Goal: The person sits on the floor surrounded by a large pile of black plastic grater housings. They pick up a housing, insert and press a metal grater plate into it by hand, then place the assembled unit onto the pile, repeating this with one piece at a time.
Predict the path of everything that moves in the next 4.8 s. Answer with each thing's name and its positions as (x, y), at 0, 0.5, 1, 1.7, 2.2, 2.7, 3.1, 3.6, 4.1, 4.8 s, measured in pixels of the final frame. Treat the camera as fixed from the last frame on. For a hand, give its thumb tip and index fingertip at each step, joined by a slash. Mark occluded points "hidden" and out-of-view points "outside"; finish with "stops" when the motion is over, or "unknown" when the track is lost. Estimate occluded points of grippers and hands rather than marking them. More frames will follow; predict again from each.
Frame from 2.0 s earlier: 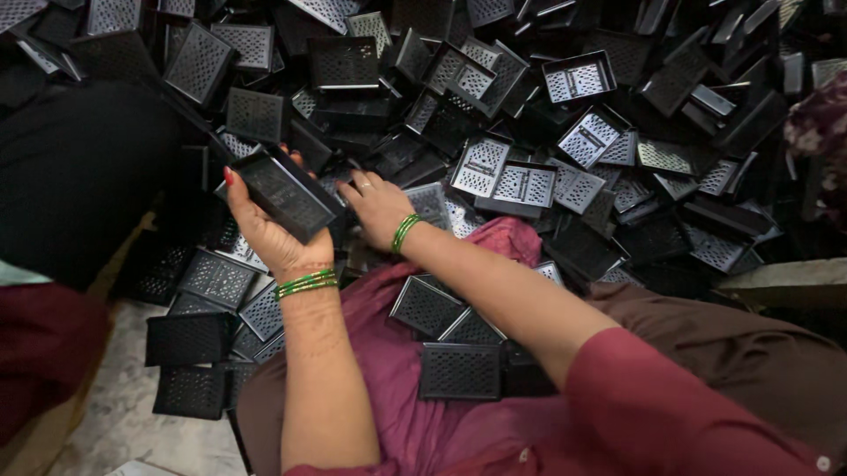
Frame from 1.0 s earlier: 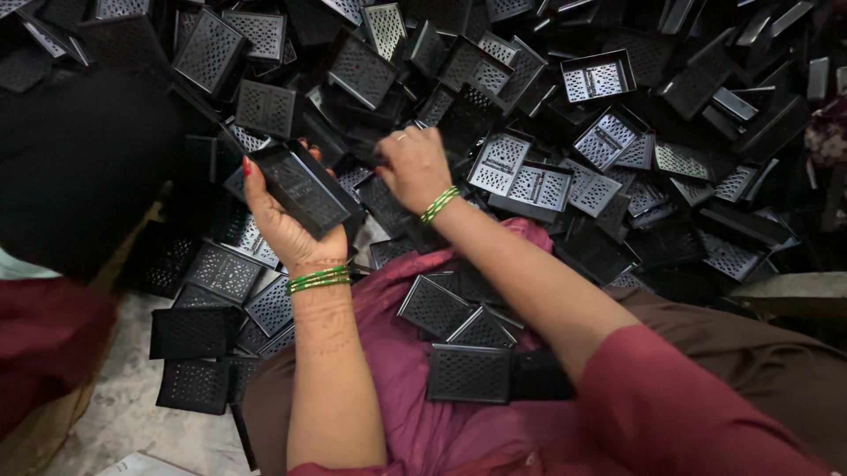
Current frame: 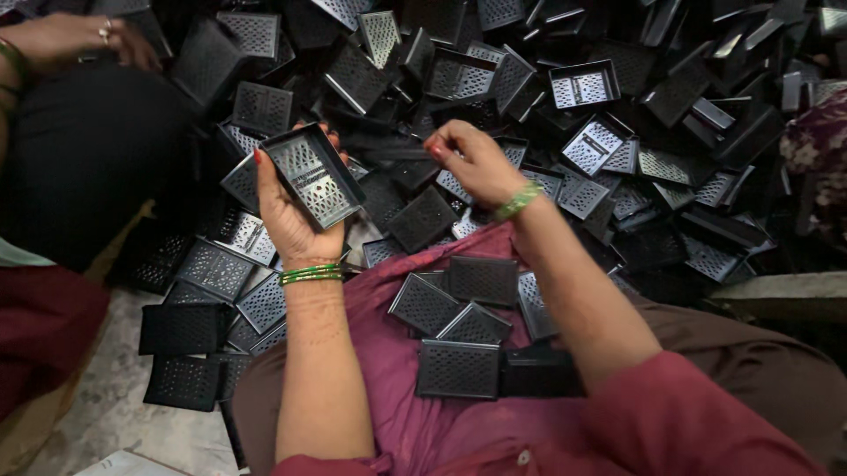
black plastic grater housing: (312, 176) (410, 208) (397, 203) (395, 179) (390, 182) (395, 177) (394, 178) (401, 195) (400, 195) (529, 371)
dark perforated grater plate: (390, 145) (410, 168) (381, 158) (397, 168) (392, 175) (397, 170) (396, 171) (404, 193) (401, 194) hidden
stack of assembled black graters: (537, 373) (537, 373) (537, 373) (537, 373) (537, 373) (537, 373) (537, 373) (537, 373) (537, 373) (548, 392)
left hand: (255, 153)/(299, 126) (385, 170)/(402, 162) (370, 159)/(410, 148) (363, 168)/(383, 142) (345, 168)/(376, 141) (373, 167)/(381, 136) (380, 169)/(381, 141) (374, 168)/(390, 145) (365, 166)/(381, 172) (460, 337)/(462, 283)
right hand: (435, 148)/(440, 152) (410, 152)/(416, 135) (379, 207)/(373, 129) (392, 180)/(401, 135) (379, 205)/(400, 143) (397, 176)/(404, 143) (400, 167)/(400, 140) (412, 155)/(398, 137) (407, 156)/(422, 173) (526, 397)/(531, 353)

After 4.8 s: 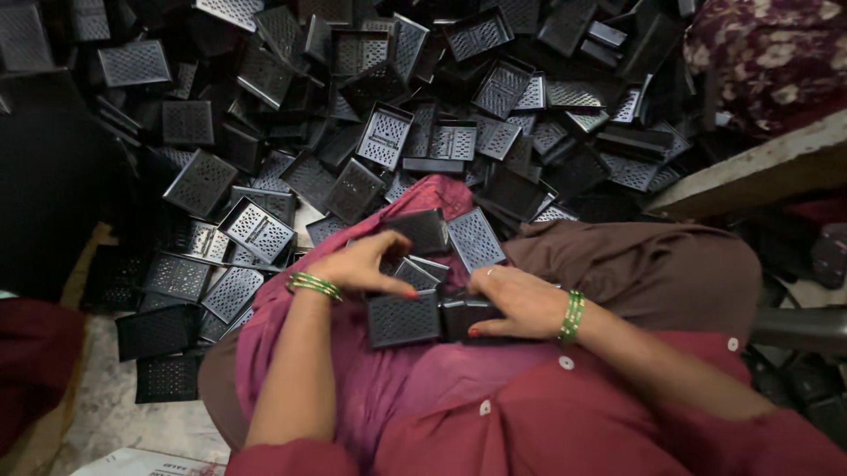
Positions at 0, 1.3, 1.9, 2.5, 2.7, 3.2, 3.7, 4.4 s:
bunch of assembled black graters: (404, 319) (384, 278) (405, 276) (366, 271) (339, 266) (231, 281) (235, 250) (287, 220)
stack of assembled black graters: (474, 320) (512, 324) (510, 228) (460, 235) (462, 229) (516, 178) outside hidden
black grater with shiny face: (476, 241) (476, 241) (547, 280) (495, 283) (500, 279) (532, 244) (374, 121) hidden
left hand: (409, 295)/(409, 248) (378, 263)/(369, 248) (402, 262)/(387, 241) (353, 256)/(353, 240) (322, 255)/(327, 243) (187, 283)/(197, 234) (208, 272)/(224, 232) (273, 222)/(287, 204)
right hand: (473, 335)/(474, 296) (532, 347)/(524, 298) (524, 245)/(508, 228) (471, 244)/(459, 246) (481, 238)/(469, 235) (527, 196)/(514, 186) (333, 17)/(319, 29) (274, 225)/(295, 202)

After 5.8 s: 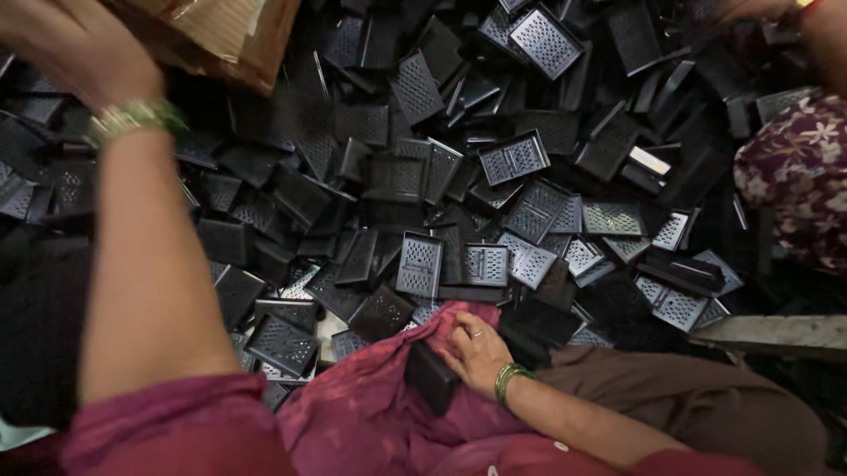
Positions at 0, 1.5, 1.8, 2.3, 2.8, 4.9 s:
black plastic grater housing: hidden (316, 315) (387, 316) (393, 309) (399, 303) (190, 316)
black perforated grater: hidden (335, 183) (356, 176) (419, 335) (412, 388) hidden
left hand: outside (297, 298)/(290, 288) (384, 327)/(371, 308) (377, 278)/(376, 271) (393, 320)/(381, 297) (145, 328)/(200, 271)
right hand: (444, 352)/(454, 336) (335, 213)/(346, 150) (356, 197)/(368, 162) (409, 344)/(410, 303) (413, 435)/(418, 376) (278, 116)/(302, 76)

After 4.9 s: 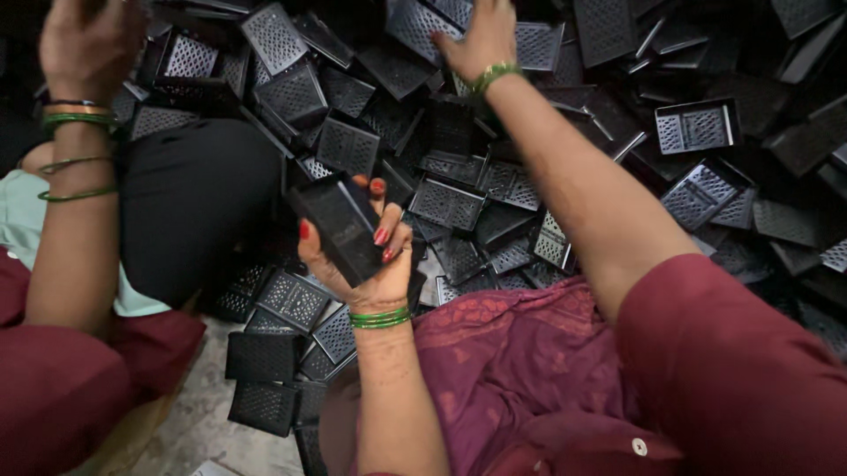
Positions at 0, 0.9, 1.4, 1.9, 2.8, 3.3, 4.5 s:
black plastic grater housing: (341, 227) (442, 217) (467, 250) (504, 261) (519, 285) (509, 402) (509, 381)
shiny perforated grater plate: (423, 26) (466, 220) (492, 250) (512, 255) (521, 284) (509, 402) (509, 381)
left hand: (295, 229)/(358, 179) (419, 199)/(431, 165) (451, 222)/(465, 177) (471, 226)/(494, 205) (497, 232)/(485, 241) (453, 228)/(435, 225) (424, 199)/(424, 197)
right hand: (432, 22)/outside (451, 201)/(460, 145) (480, 215)/(500, 160) (486, 231)/(511, 181) (541, 233)/(532, 242) (474, 353)/(488, 332) (590, 189)/(589, 173)

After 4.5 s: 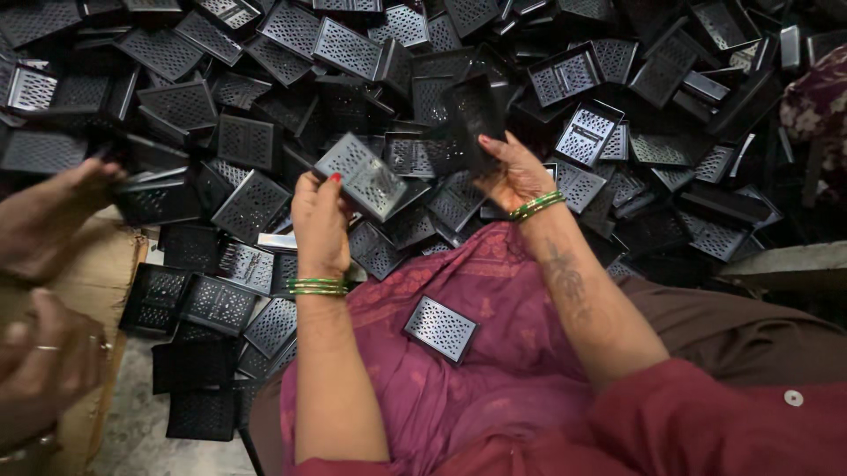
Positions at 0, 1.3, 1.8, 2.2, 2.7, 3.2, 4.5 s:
black plastic grater housing: (360, 176) (327, 186) (329, 180) (363, 188) (365, 185) (369, 194) (457, 319)
black perforated grater piece: (472, 122) (427, 139) stops
dark perforated grater plate: hidden (480, 84) (468, 86) (380, 174) (373, 176) (372, 190) (457, 319)
left hand: (332, 174)/(334, 172) (292, 166)/(322, 161) (300, 163)/(324, 158) (339, 166)/(372, 151) (338, 169)/(378, 159) (330, 174)/(370, 151) (374, 185)/(344, 179)
right hand: (486, 142)/(485, 129) (465, 97)/(504, 65) (458, 81)/(489, 54) (372, 177)/(382, 128) (364, 184)/(377, 128) (364, 182)/(363, 138) (424, 266)/(427, 261)

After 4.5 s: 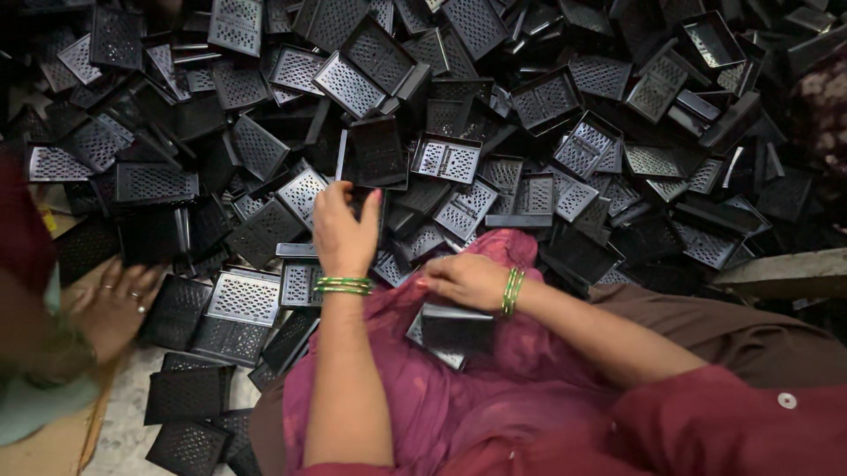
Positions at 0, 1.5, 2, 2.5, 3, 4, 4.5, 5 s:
black plastic grater housing: (458, 327) (424, 325) stops
dark perforated grater plate: (458, 327) (424, 325) stops
black plastic grater housing: hidden (350, 168) (301, 198) (292, 185) (355, 196) (366, 199) (384, 180) (403, 208)
dark perforated grater plate: hidden hidden hidden (335, 63) (361, 183) (370, 191) (386, 178) (403, 205)
left hand: (377, 194)/(347, 188) (330, 183)/(338, 173) (277, 176)/(287, 175) (249, 173)/(287, 153) (327, 176)/(354, 157) (337, 178)/(359, 152) (379, 177)/(361, 174) (381, 177)/(377, 197)
right hand: (425, 274)/(428, 270) (434, 158)/(473, 109) (324, 133)/(325, 110) (327, 82)/(344, 42) (350, 177)/(357, 136) (360, 177)/(368, 139) (407, 154)/(406, 148) (416, 168)/(419, 179)

